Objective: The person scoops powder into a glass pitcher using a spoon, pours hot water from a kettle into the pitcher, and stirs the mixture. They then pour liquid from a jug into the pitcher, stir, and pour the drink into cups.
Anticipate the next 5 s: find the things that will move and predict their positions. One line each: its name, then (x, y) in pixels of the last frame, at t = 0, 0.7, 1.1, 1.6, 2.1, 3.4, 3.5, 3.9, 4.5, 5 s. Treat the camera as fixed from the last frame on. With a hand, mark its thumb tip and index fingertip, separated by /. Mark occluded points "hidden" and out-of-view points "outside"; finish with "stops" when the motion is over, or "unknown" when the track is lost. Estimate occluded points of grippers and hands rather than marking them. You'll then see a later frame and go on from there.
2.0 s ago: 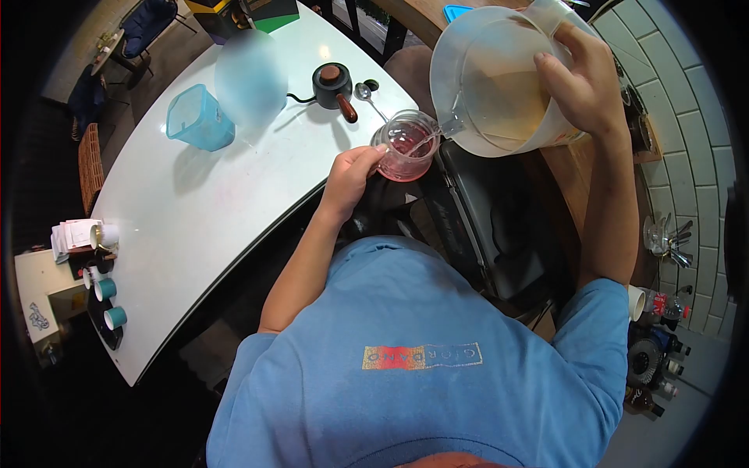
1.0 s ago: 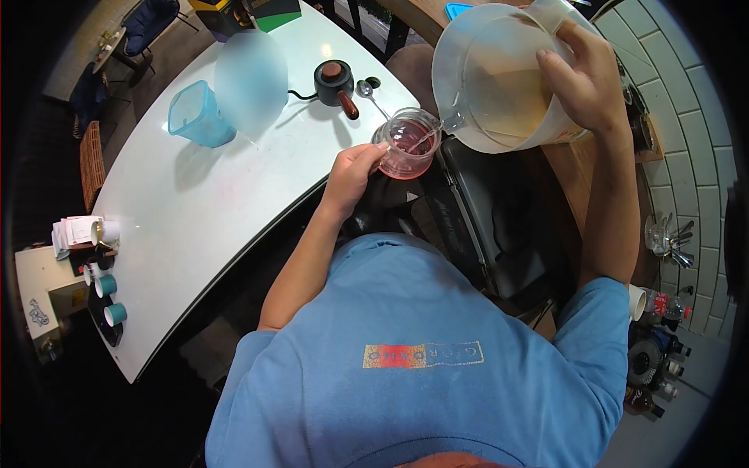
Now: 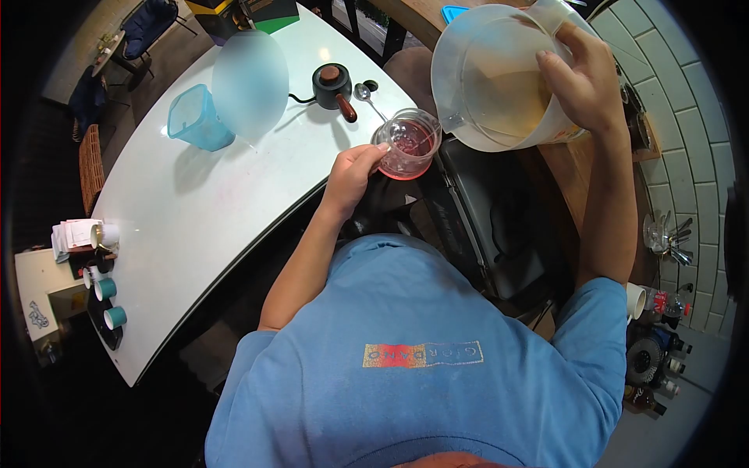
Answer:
small glass pitcher with handle: (406, 144) (408, 143) (409, 144) (435, 143) (458, 148) (283, 170) (271, 171) (244, 170) (241, 183) (230, 189)
large translucent plastic jug: (509, 77) (507, 78) (509, 77) (545, 84) (615, 125) stops
long metal spoon: (372, 104) (372, 104) (372, 104) (372, 104) (372, 104) (373, 108) (373, 109) (406, 77) (225, 175) (207, 186)
left hand: (384, 141)/(378, 165) (384, 140)/(379, 163) (386, 139)/(382, 162) (407, 137)/(410, 157) (428, 142)/(427, 163) (248, 198)/(254, 222) (241, 199)/(246, 223) (221, 195)/(229, 215) (224, 202)/(227, 223) (217, 206)/(223, 226)
right hand: (546, 53)/(529, 18) (542, 52)/(527, 20) (546, 53)/(534, 22) (612, 83)/(602, 48) (689, 143)/(679, 118) (379, 120)/(393, 121) (382, 119)/(395, 121) (445, 73)/(439, 72) (239, 174)/(234, 167) (227, 180)/(220, 174)

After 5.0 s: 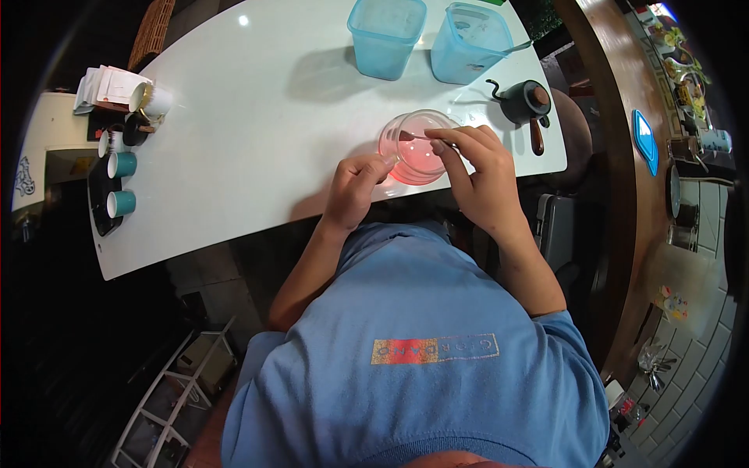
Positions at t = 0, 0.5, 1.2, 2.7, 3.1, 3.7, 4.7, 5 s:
small glass pitcher with handle: (417, 147) (412, 147) (408, 142) (413, 139) (419, 141) (408, 148) (398, 148) (390, 144)
long metal spoon: (424, 138) (430, 138) (422, 152) (494, 195) (597, 169) (546, 155) (542, 159) (539, 161)
left hand: (387, 156)/(378, 183) (384, 155)/(373, 181) (377, 149)/(370, 176) (379, 148)/(361, 178) (380, 151)/(366, 177) (369, 160)/(354, 186) (364, 159)/(354, 187) (361, 156)/(351, 183)
right hand: (442, 146)/(437, 132) (437, 138)/(430, 126) (434, 148)/(429, 137) (504, 206)/(503, 202) (603, 205)/(602, 191) (555, 167)/(554, 161) (537, 165)/(551, 170) (451, 162)/(463, 139)

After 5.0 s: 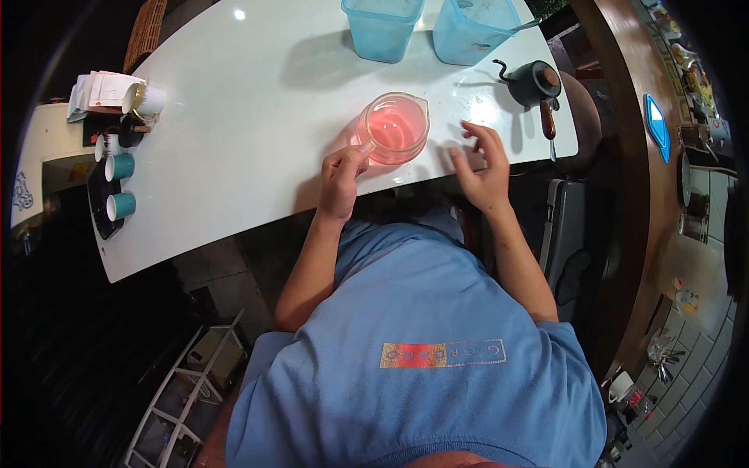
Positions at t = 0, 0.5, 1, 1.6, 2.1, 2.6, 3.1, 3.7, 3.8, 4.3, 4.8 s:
small glass pitcher with handle: (392, 129) (392, 130) (388, 116) (382, 104) (395, 105) (398, 106) (395, 104) (433, 123) (440, 119) (431, 118) (414, 120)
left hand: (361, 143)/(352, 172) (367, 143)/(359, 173) (378, 139)/(384, 162) (325, 134)/(341, 142) (314, 144)/(332, 152) (325, 146)/(336, 153) (317, 157)/(328, 162) (301, 159)/(314, 162) (300, 158)/(313, 161) (297, 156)/(310, 162) (291, 154)/(307, 161)
right hand: (458, 146)/(470, 122) (410, 159)/(424, 107) (416, 138)/(421, 86) (397, 140)/(417, 82) (443, 104)/(462, 72) (429, 107)/(433, 86) (418, 85)/(412, 62) (468, 96)/(454, 61) (473, 95)/(456, 61) (464, 94)/(449, 65) (454, 92)/(439, 65)

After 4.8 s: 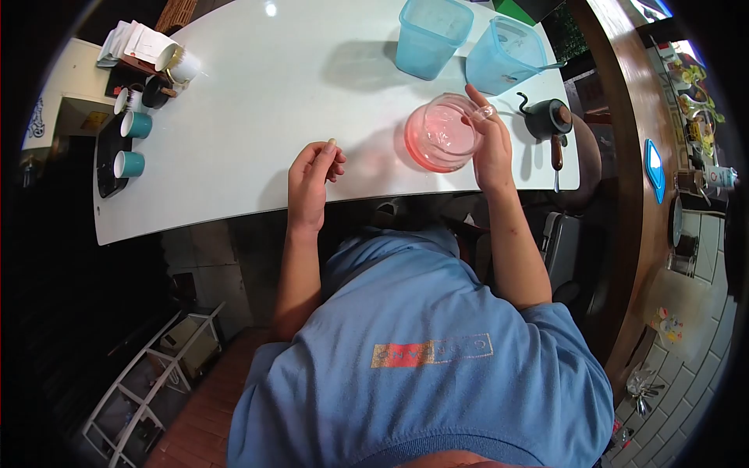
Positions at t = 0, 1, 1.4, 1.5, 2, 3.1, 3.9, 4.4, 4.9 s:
small glass pitcher with handle: (444, 133) (492, 154) (484, 185) (461, 199) (375, 150) (244, 76) (157, 92) (106, 115) (80, 139)
teal cup with white interior: (129, 164) (129, 164) (129, 164) (129, 164) (129, 164) (129, 167) (125, 186) stops
left hand: (328, 140)/(340, 152) (338, 192)/(350, 195) (354, 256)/(363, 254) unknown
right hand: (484, 114)/(473, 88) (527, 134)/(503, 107) (516, 166)/(493, 136) (501, 172)/(474, 142) (404, 117)/(373, 98) (251, 39)/(249, 32) (148, 61)/(151, 53) (93, 95)/(94, 85) (67, 124)/(65, 110)

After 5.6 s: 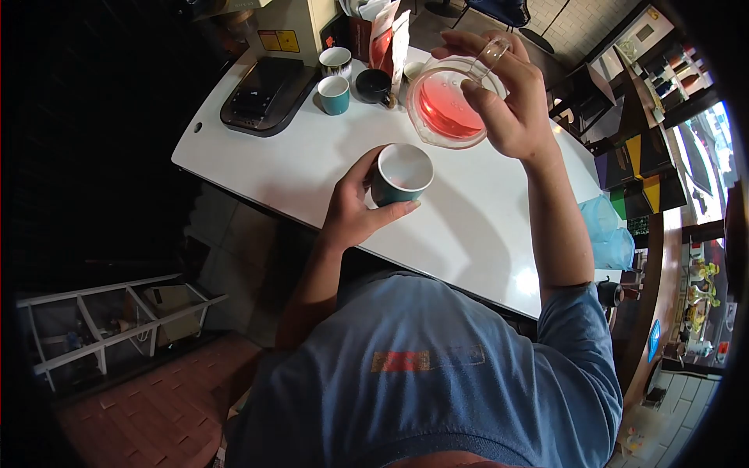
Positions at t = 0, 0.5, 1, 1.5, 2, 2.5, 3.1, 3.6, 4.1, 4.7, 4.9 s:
small glass pitcher with handle: (453, 104) (456, 105) (460, 108) (465, 114) (469, 120) (470, 123) (469, 123) (469, 123) stops
teal cup with white interior: (401, 174) (406, 174) (408, 174) (415, 180) (421, 185) stops
left hand: (412, 203)/(395, 147) (417, 205)/(399, 146) (421, 203)/(402, 147) (426, 205)/(408, 152) (433, 208)/(415, 157) stops
right hand: (474, 89)/(447, 44) (474, 93)/(448, 53) (479, 98)/(452, 57) (481, 102)/(458, 62) (483, 106)/(465, 68) (483, 106)/(466, 71) unknown

